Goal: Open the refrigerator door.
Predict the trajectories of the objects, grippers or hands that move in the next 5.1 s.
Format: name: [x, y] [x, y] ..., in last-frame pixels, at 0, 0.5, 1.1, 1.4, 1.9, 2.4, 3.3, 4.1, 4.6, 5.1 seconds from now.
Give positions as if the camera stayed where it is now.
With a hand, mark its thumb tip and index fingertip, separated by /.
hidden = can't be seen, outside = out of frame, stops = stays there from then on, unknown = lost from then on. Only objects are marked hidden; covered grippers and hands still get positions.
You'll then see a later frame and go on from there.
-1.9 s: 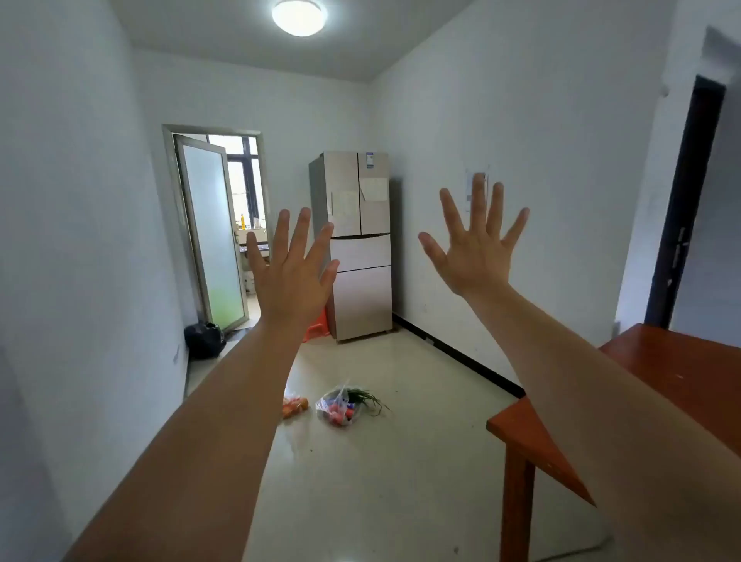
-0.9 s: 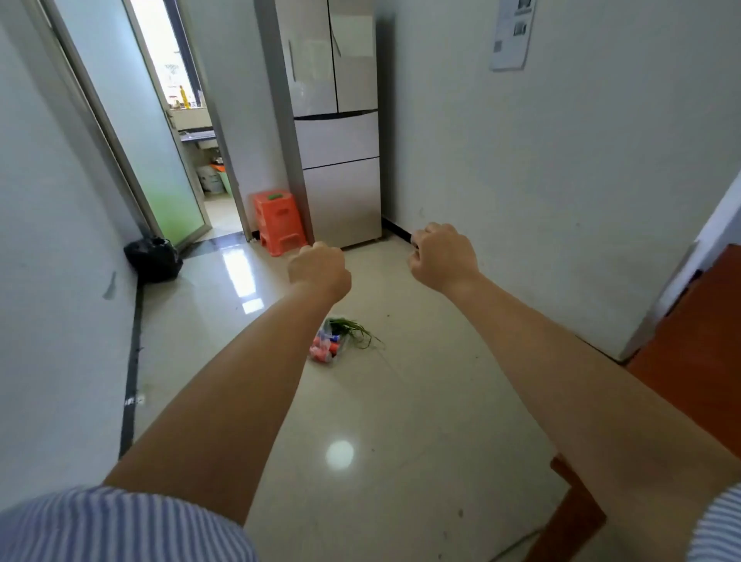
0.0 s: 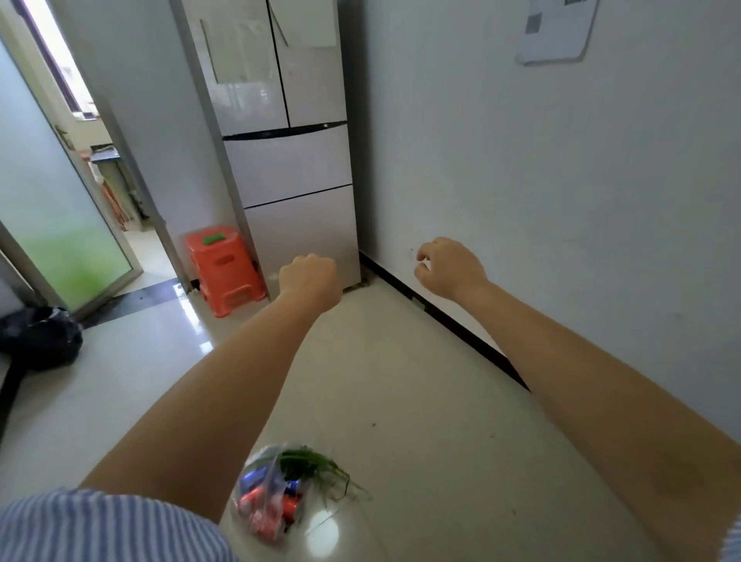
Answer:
left upper refrigerator door: [241, 64] [241, 64] [241, 64] [241, 64] [241, 64] [239, 83] [207, 64] [164, 57] [164, 77] [164, 77]
right upper refrigerator door: [310, 60] [310, 60] [310, 60] [310, 60] [310, 60] [296, 69] [341, 58] [346, 47] [356, 44] hidden
left hand: [323, 280]/[321, 276] [322, 201]/[314, 202] [299, 152]/[295, 156] [291, 139]/[286, 144] [273, 127]/[277, 133] [272, 123]/[274, 130] [290, 134]/[281, 127] [273, 110]/[265, 102] [331, 115]/[328, 113] [257, 153]/[249, 152]
right hand: [423, 262]/[423, 260] [379, 181]/[377, 186] [336, 138]/[333, 137] [320, 123]/[321, 129] [295, 118]/[299, 131] [293, 117]/[296, 125] [326, 122]/[326, 120] [353, 117]/[351, 100] [360, 111]/[360, 105] [275, 143]/[271, 141]

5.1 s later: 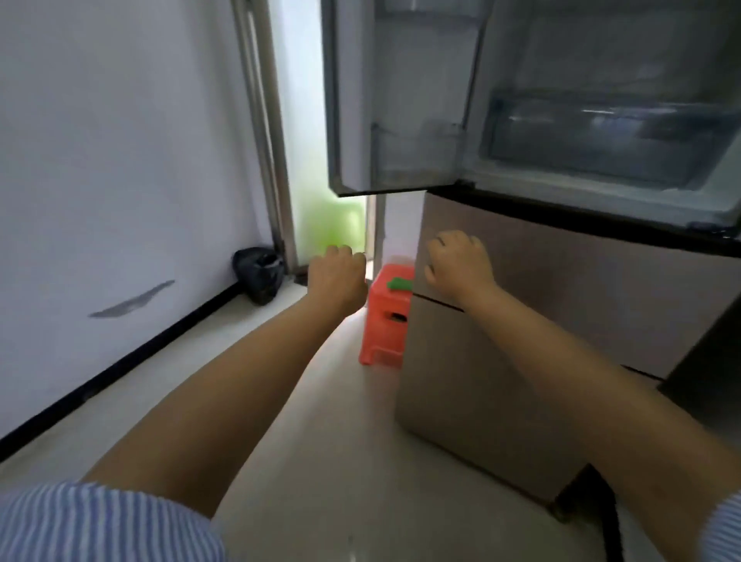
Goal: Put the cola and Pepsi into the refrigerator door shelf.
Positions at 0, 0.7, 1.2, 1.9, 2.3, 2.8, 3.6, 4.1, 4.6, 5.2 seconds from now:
left hand: [355, 275]/[352, 261] outside outside outside outside outside outside outside outside outside
right hand: [432, 265]/[436, 251] [20, 527]/[38, 508] outside outside outside outside outside outside outside outside

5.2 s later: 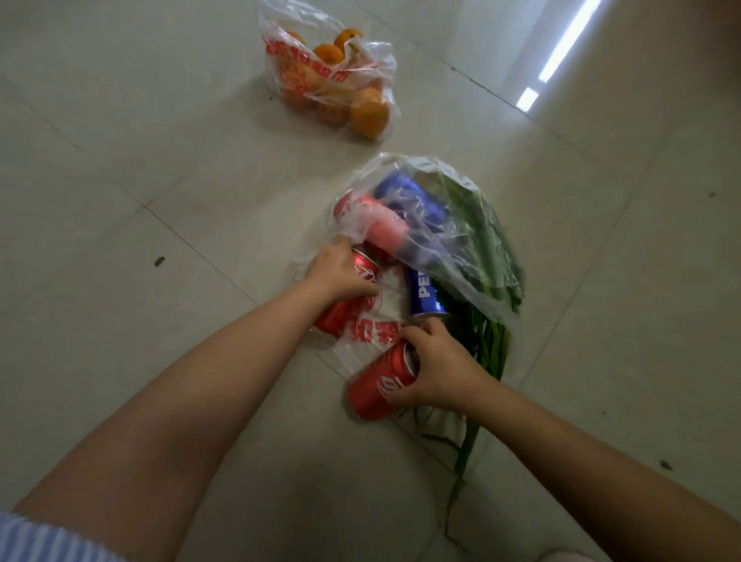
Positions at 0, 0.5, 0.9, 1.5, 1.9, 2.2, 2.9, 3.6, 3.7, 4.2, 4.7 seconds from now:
red cola can: [346, 293] [297, 333] [302, 269] hidden hidden hidden hidden hidden hidden hidden hidden
red cola can: [383, 380] [380, 343] [456, 230] hidden hidden hidden hidden hidden hidden hidden hidden
left hand: [374, 290]/[350, 244] [319, 359]/[297, 301] [326, 297]/[295, 210] unknown
right hand: [380, 400]/[389, 322] [364, 360]/[376, 298] [423, 259]/[438, 176] unknown

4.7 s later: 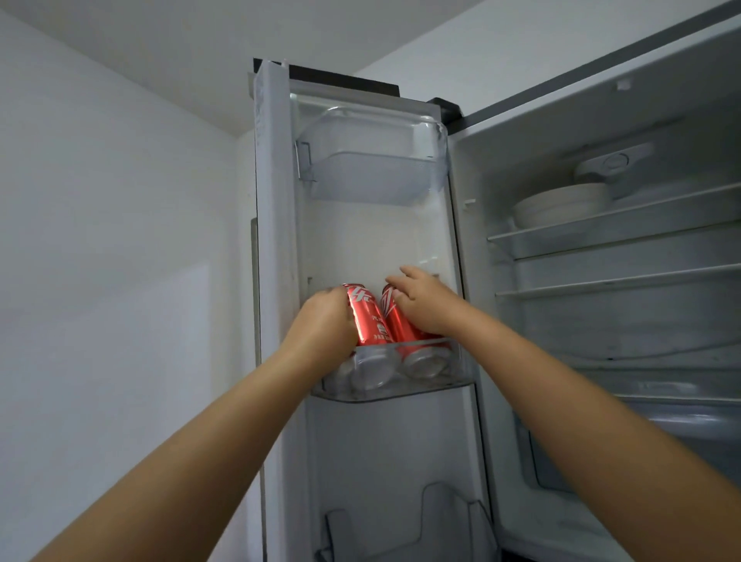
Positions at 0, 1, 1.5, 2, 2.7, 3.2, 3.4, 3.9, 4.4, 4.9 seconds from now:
left hand: [348, 301]/[349, 294] outside unknown
right hand: [391, 287]/[382, 272] outside unknown

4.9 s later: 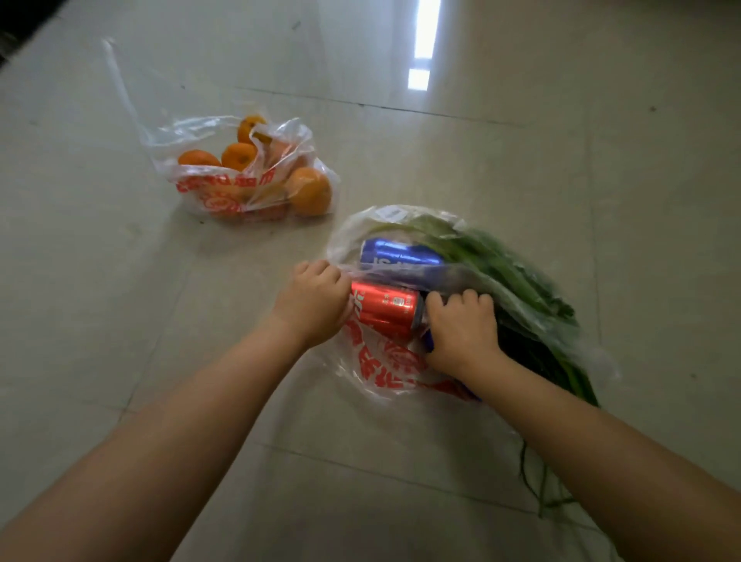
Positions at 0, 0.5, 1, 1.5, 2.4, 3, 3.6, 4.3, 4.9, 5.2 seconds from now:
red cola can: [382, 308] [382, 307] [377, 343] [369, 353] hidden hidden hidden hidden hidden hidden
blue Pepsi can: [440, 340] [450, 358] [447, 354] [452, 361] hidden hidden hidden hidden hidden hidden
left hand: [349, 303]/[331, 307] [312, 337]/[331, 291] [356, 360]/[358, 302] [382, 383]/[365, 315] unknown
right hand: [422, 339]/[431, 303] [447, 413]/[464, 354] [435, 382]/[442, 314] [437, 389]/[445, 315] unknown

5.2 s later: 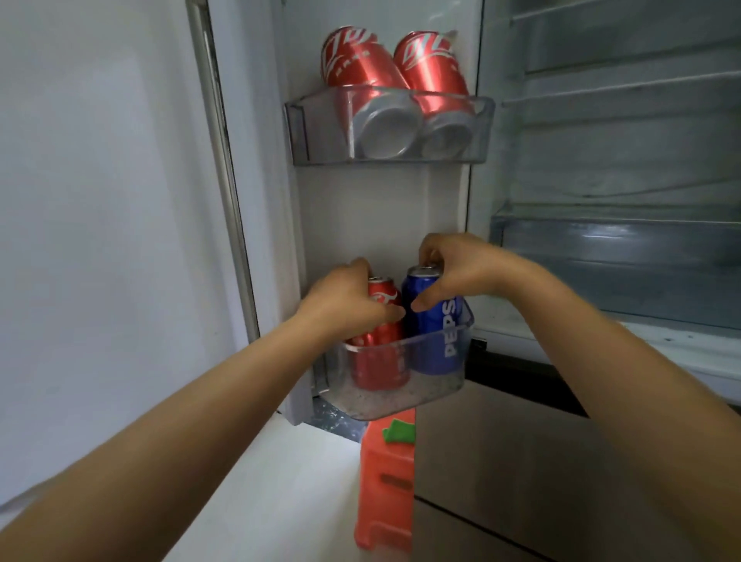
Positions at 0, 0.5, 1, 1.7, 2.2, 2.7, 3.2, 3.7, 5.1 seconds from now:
blue Pepsi can: [432, 321] [416, 320] [414, 321] hidden hidden hidden hidden hidden hidden
left hand: [400, 309]/[372, 284] [380, 301]/[357, 267] [349, 312]/[331, 309] unknown
right hand: [407, 310]/[416, 270] [385, 279]/[386, 254] [410, 288]/[402, 295] unknown

